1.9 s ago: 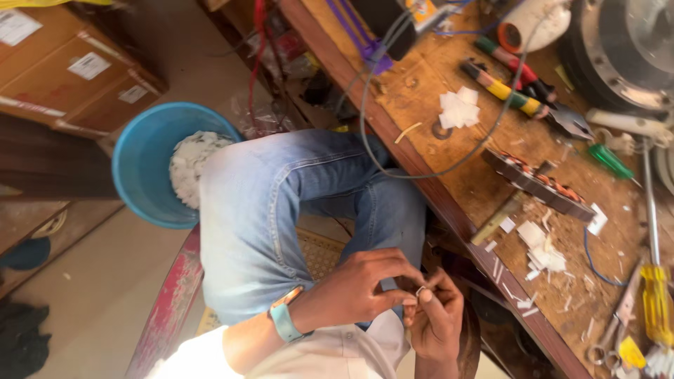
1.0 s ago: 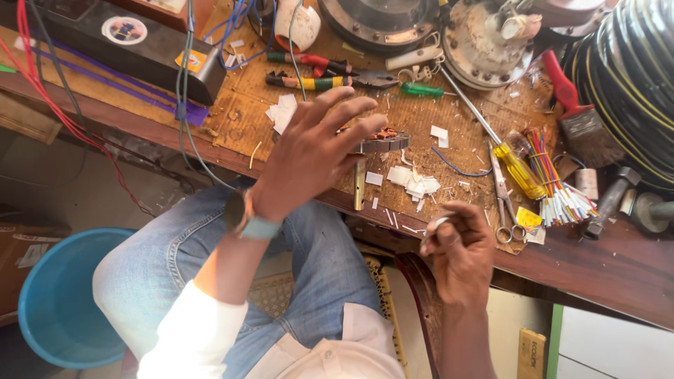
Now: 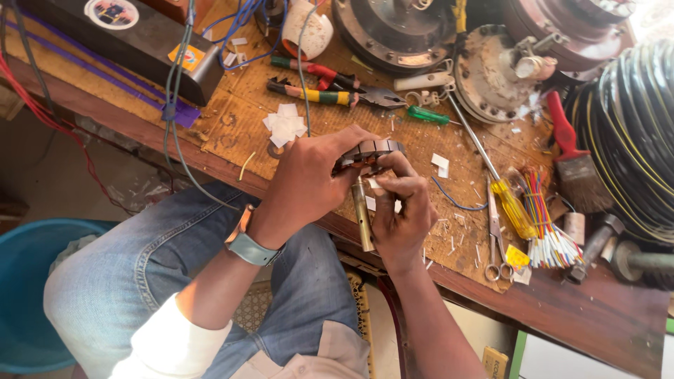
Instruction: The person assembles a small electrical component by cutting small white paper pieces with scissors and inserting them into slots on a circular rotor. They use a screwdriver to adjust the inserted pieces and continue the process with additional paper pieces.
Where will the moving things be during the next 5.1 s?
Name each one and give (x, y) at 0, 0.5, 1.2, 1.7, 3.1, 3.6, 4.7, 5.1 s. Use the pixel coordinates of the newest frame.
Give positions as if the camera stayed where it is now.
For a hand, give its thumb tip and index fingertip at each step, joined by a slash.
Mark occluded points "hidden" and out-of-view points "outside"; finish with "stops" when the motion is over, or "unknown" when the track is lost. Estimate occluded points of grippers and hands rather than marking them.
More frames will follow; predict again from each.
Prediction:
circular rotor with copper coils and shaft: (369, 154) (360, 173) (387, 172) (390, 172) (367, 176) (356, 215) (354, 228) (351, 224)
small white paper piece: hidden hidden (420, 197) (398, 180) hidden (373, 217) hidden hidden
left hand: (363, 166)/(374, 140) (353, 199)/(367, 132) (383, 184)/(382, 160) (383, 185)/(382, 162) (373, 184)/(373, 168) (362, 225)/(377, 186) (364, 249)/(356, 225) (360, 245)/(352, 224)
right hand: (379, 178)/(387, 179) (376, 196)/(383, 200) (426, 191)/(434, 191) (408, 181)/(411, 177) (395, 185)/(386, 179) (378, 230)/(406, 188) (372, 249)/(385, 224) (373, 241)/(381, 221)

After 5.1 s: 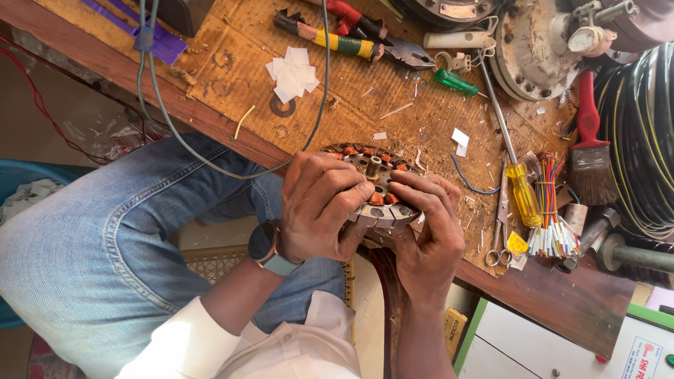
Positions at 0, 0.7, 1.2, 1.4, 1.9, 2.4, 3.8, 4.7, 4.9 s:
circular rotor with copper coils and shaft: (373, 186) (387, 145) (388, 128) (396, 127) (372, 200) (380, 195) (396, 172) (445, 126) (446, 128)
left hand: (371, 210)/(367, 185) (377, 161)/(379, 124) (369, 148)/(369, 115) (380, 145)/(381, 114) (356, 200)/(380, 174) (367, 216)/(382, 187) (359, 188)/(351, 145) (156, 62)/(172, 63) (174, 35)/(187, 36)
right hand: (385, 206)/(396, 186) (406, 187)/(440, 167) (385, 163)/(400, 137) (406, 162)/(409, 136) (376, 205)/(395, 176) (390, 214)/(401, 195) (435, 170)/(440, 160) (463, 154)/(476, 138) (466, 157)/(480, 137)

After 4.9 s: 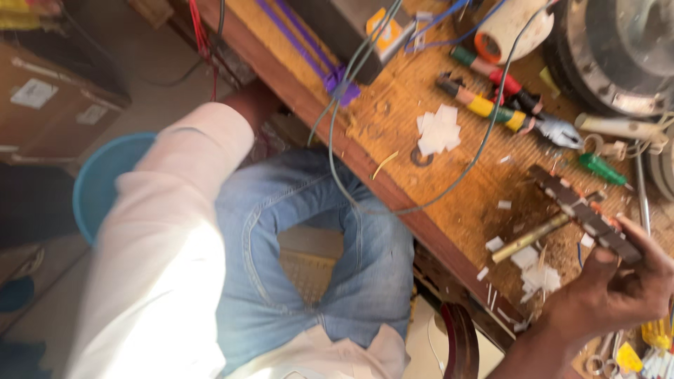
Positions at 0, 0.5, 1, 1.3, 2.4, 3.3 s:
circular rotor with copper coils and shaft: (582, 212) (578, 218) (578, 213) (588, 226) (520, 240) (505, 240)
striped cloth: hidden hidden (126, 253) (332, 247) (374, 245) (365, 233)
left hand: (329, 64)/(338, 65) (258, 69)/(267, 68) (69, 304)/(80, 293) (373, 286)/(384, 281) (381, 267)/(395, 239) (380, 238)/(387, 208)
right hand: (603, 251)/(621, 232) (594, 239)/(620, 229) (593, 254)/(634, 249) (600, 262)/(624, 237) (594, 269)/(603, 255) (613, 275)/(586, 271)

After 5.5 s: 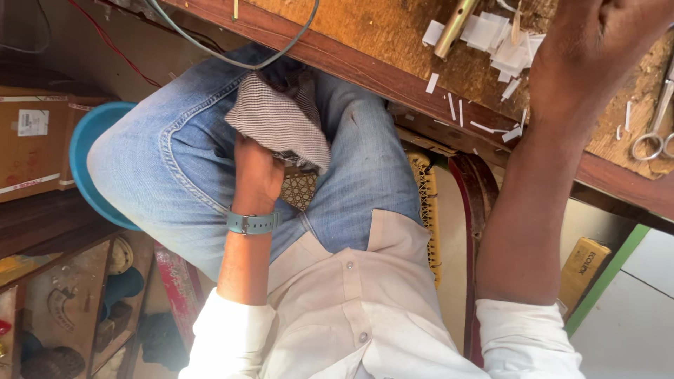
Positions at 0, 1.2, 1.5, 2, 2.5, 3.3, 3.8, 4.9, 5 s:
striped cloth: (279, 118) (62, 219) (118, 129) hidden hidden hidden hidden hidden hidden
left hand: (270, 113)/(263, 96) (11, 232)/(6, 191) (65, 95)/(71, 80) outside unknown

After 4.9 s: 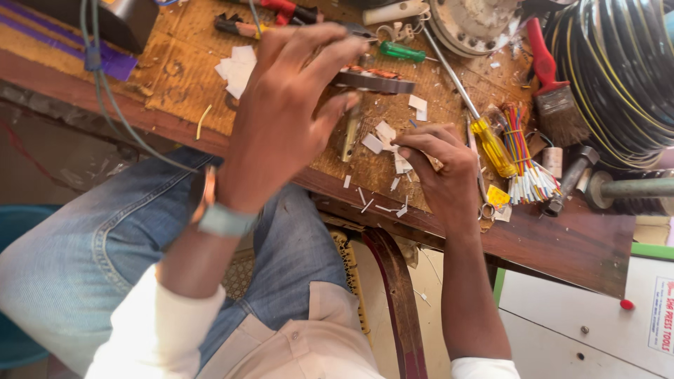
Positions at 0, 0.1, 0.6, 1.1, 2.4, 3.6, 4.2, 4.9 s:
circular rotor with copper coils and shaft: (369, 80) (349, 78) stops
metal scissors: (479, 179) (479, 179) (479, 179) (479, 179) (382, 268) (373, 261) (419, 286) (468, 241)
small white paper piece: (401, 154) (403, 153) (388, 210) (383, 246) (378, 231) (366, 220) (357, 204) hidden
left hand: (350, 102)/(356, 56) (356, 139)/(359, 110) (390, 221)/(395, 196) (382, 251)/(388, 238) (376, 221)/(374, 224) (362, 210)/(361, 215) (351, 199)/(356, 199) (398, 271)/(424, 229)
right hand: (397, 153)/(397, 141) (409, 159)/(410, 148) (395, 207)/(406, 210) (457, 225)/(469, 223) (369, 348)/(355, 298) (363, 327)/(352, 297) (383, 333)/(377, 309) (422, 262)/(431, 246)

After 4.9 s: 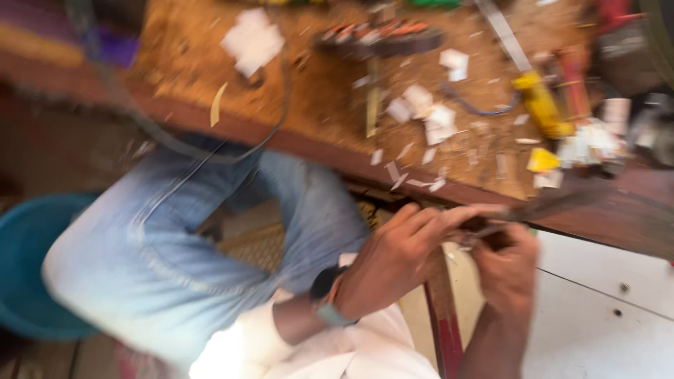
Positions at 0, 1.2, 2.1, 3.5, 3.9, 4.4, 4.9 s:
metal scissors: (516, 215) (502, 227) (402, 239) (400, 237) (406, 235) (554, 203) (412, 239)
small white paper piece: hidden hidden (396, 196) (392, 194) (396, 192) (411, 186) (410, 194)
left hand: (436, 247)/(466, 204) (414, 206)/(424, 195) (394, 189)/(396, 184) (391, 185)/(391, 186) (394, 181)/(394, 181) (412, 190)/(424, 183) (401, 192)/(402, 194)
right hand: (458, 232)/(468, 216) (422, 224)/(440, 212) (391, 317)/(371, 260) (399, 304)/(391, 282) (407, 292)/(404, 281) (459, 235)/(466, 190) (396, 312)/(386, 262)

